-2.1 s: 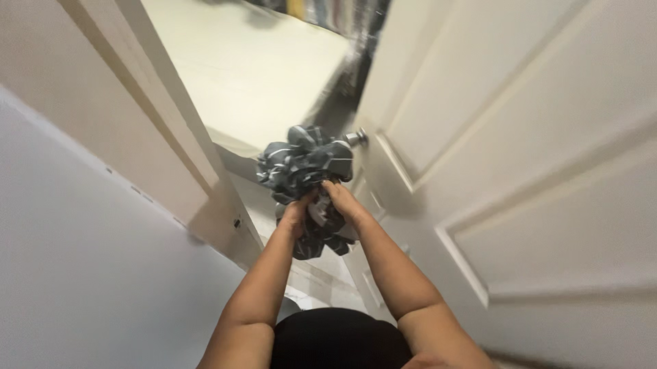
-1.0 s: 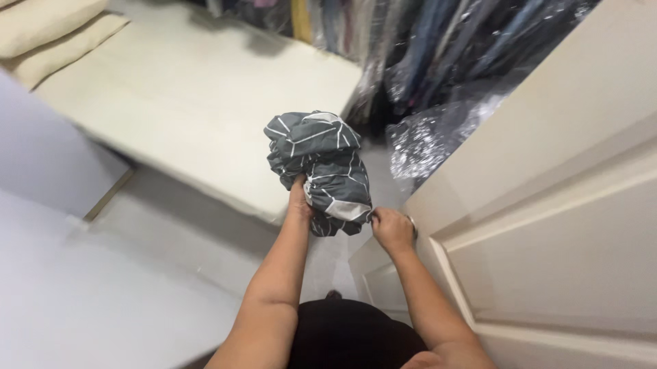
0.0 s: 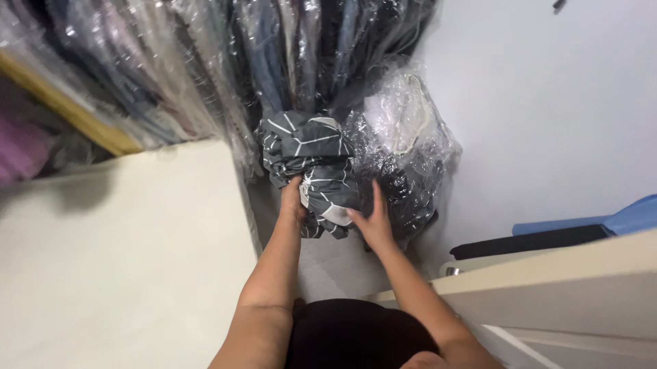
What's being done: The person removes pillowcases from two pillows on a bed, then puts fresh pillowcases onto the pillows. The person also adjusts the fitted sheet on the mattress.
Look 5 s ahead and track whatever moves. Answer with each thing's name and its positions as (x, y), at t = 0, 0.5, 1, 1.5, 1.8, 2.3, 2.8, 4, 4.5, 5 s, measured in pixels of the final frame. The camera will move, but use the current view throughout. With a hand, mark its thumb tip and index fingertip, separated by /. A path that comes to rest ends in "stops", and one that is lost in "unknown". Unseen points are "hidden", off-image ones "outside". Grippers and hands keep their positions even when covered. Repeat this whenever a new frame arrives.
gray patterned bedding bundle: (313, 169) (341, 119) (439, 75) (432, 112) (373, 119) (373, 119) (373, 119) (373, 119) hidden hidden
left hand: (300, 174)/(304, 171) (343, 122)/(335, 117) (416, 76)/(419, 46) (337, 107)/(335, 94) (275, 109)/(267, 97) (48, 223)/(27, 217) (30, 336)/(17, 339) (43, 252)/(45, 241) outside outside
right hand: (349, 213)/(375, 182) (357, 146)/(364, 137) (443, 142)/(446, 141) (439, 156)/(459, 161) (442, 121)/(462, 108) (272, 122)/(271, 107) (164, 170)/(156, 158) (216, 260)/(219, 249) (147, 239)/(150, 230) outside

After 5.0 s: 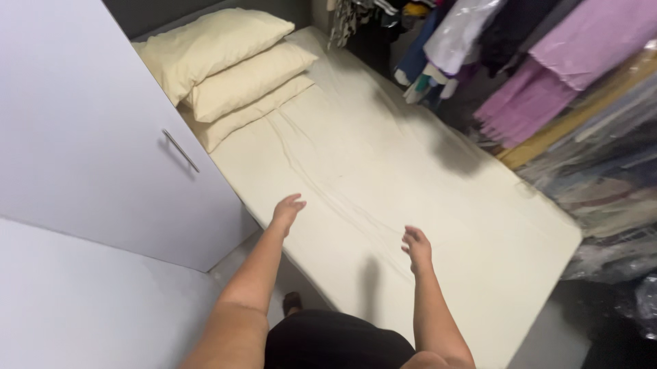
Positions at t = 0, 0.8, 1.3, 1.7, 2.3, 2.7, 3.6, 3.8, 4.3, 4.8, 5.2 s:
cream pillow: (210, 46) (210, 46) (210, 46) (210, 46) (204, 39) (314, 123) (396, 204) (474, 228) stops
plump cream pillow: (251, 82) (251, 82) (251, 82) (251, 82) (251, 82) (251, 82) (227, 61) (242, 58) (336, 143) (413, 188) (406, 195)
left hand: (305, 203)/(300, 195) (282, 149)/(278, 145) (254, 96)/(251, 99) (207, 66)/(212, 76) (239, 61)/(243, 62) (342, 136)/(348, 144) (217, 85)/(217, 92) (252, 84)/(253, 87) (338, 154)/(343, 164) (252, 124)/(243, 130) (214, 110)/(209, 123)
right hand: (405, 234)/(405, 226) (347, 156)/(347, 147) (290, 58)/(287, 64) (289, 38)/(284, 30) (310, 55)/(311, 55) (363, 105)/(359, 103) (422, 160)/(431, 157) (349, 117)/(354, 119) (382, 139)/(373, 140) (423, 154)/(436, 161) (380, 165)/(399, 166)

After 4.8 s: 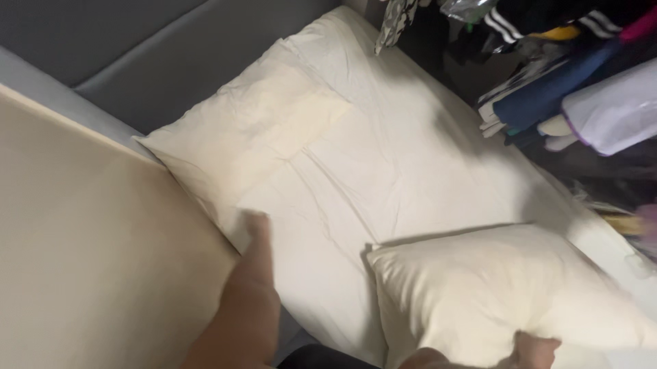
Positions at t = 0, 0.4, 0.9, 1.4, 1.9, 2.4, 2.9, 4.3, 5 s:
plump cream pillow: (503, 297) (629, 346) stops
white stained pillow: (246, 133) (246, 133) (261, 115) (531, 271) outside (479, 352) (485, 345) (487, 350) outside
cream pillowcase: (246, 133) (246, 133) (261, 115) (531, 271) outside (479, 352) (485, 345) (484, 340) outside
left hand: (277, 197)/(265, 200) (223, 179)/(218, 189) (304, 154)/(294, 149) outside/(647, 305) unknown
right hand: (544, 290)/(556, 291) (461, 273)/(487, 272) (468, 272)/(490, 270) (533, 330)/(585, 329) outside outside outside/(495, 368) (588, 352)/(585, 351) (653, 363)/(648, 364)

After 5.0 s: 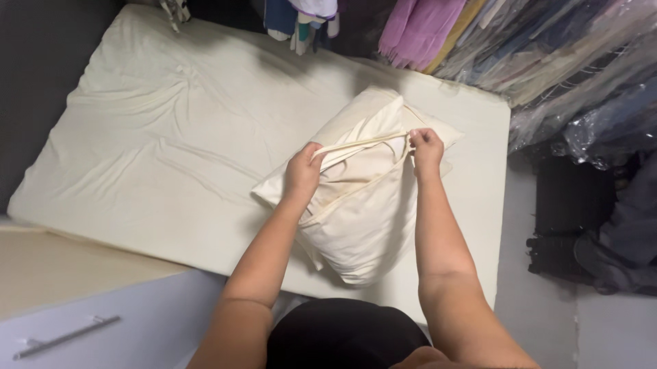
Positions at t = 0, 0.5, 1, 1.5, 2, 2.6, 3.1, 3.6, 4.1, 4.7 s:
white stained pillow: (354, 200) (366, 213) (369, 218) (385, 242) (412, 258) (461, 261) (490, 288) outside (651, 308) (540, 288)
cream pillowcase: (354, 200) (361, 215) (359, 199) (397, 196) (421, 223) (410, 265) (439, 276) (549, 291) (549, 289) (443, 261)
left hand: (322, 152)/(319, 149) (353, 157)/(348, 151) (301, 182)/(300, 185) (325, 182)/(315, 174) (451, 163)/(450, 154) (422, 198)/(423, 201) (400, 202)/(397, 201) (417, 191)/(409, 186) (338, 226)/(330, 226) (437, 212)/(438, 203)
right hand: (412, 133)/(412, 136) (323, 180)/(325, 165) (341, 197)/(341, 178) (408, 266)/(405, 254) (398, 299)/(394, 288) (486, 263)/(523, 239) (504, 261)/(513, 251) outside outside (570, 263)/(565, 244)

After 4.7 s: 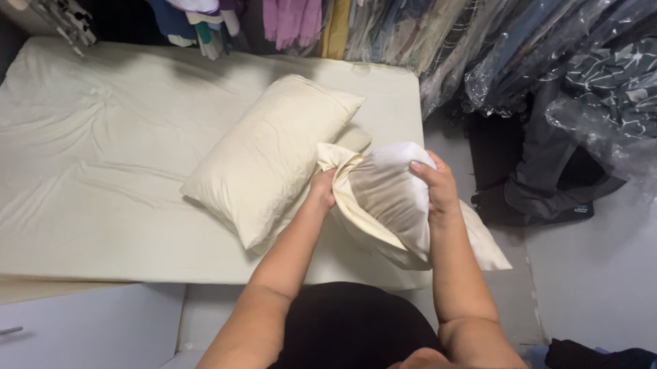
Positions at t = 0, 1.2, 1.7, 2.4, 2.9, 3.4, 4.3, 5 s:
white stained pillow: (398, 195) (396, 183) (384, 211) (378, 210) (392, 218) (387, 229) (440, 255) (433, 217)
cream pillowcase: (354, 210) (338, 209) (338, 228) (299, 217) (293, 231) (283, 241) (356, 224) (313, 195)
left hand: (338, 165)/(340, 159) (368, 227)/(375, 227) (343, 194)/(347, 198) (305, 245)/(311, 243) (361, 217)/(371, 215) (330, 235)/(326, 232) (296, 141)/(300, 148) (182, 157)/(187, 158)
right hand: (413, 164)/(410, 151) (395, 215)/(393, 187) (387, 235)/(361, 210) (419, 178)/(412, 175) (352, 231)/(345, 211) (342, 238)/(335, 226) (417, 226)/(411, 217) (443, 193)/(438, 183)

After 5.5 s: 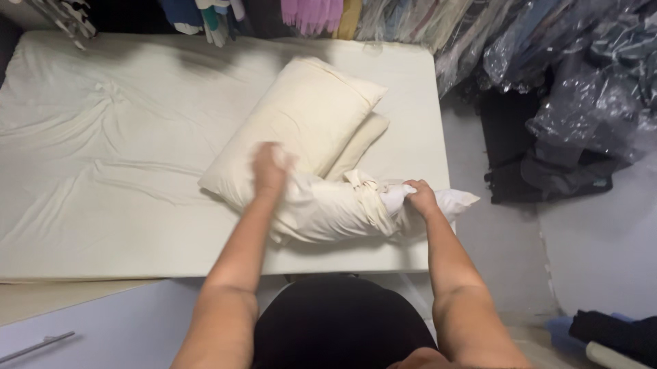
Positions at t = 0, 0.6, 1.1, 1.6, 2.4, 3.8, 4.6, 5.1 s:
plump cream pillow: (293, 125) (293, 125) (293, 125) (293, 125) (293, 125) (276, 124) (264, 159) (301, 199)
white stained pillow: (411, 208) (423, 198) (449, 205) (441, 184) (423, 184) stops
cream pillowcase: (328, 208) (345, 204) (357, 199) (329, 186) (288, 196) (174, 200) (162, 249) (162, 249)
left hand: (292, 160)/(276, 148) (308, 186)/(308, 180) (302, 169)/(303, 168) (244, 181)/(242, 177) (290, 184)/(259, 169) (188, 215)/(170, 210) (199, 129)/(208, 124) (290, 162)/(263, 156)
right hand: (404, 192)/(403, 181) (391, 203)/(387, 183) (426, 202)/(418, 193) (493, 176)/(496, 174) (455, 152)/(452, 137) (301, 145)/(314, 147) (350, 185)/(343, 167) (335, 146)/(331, 137)

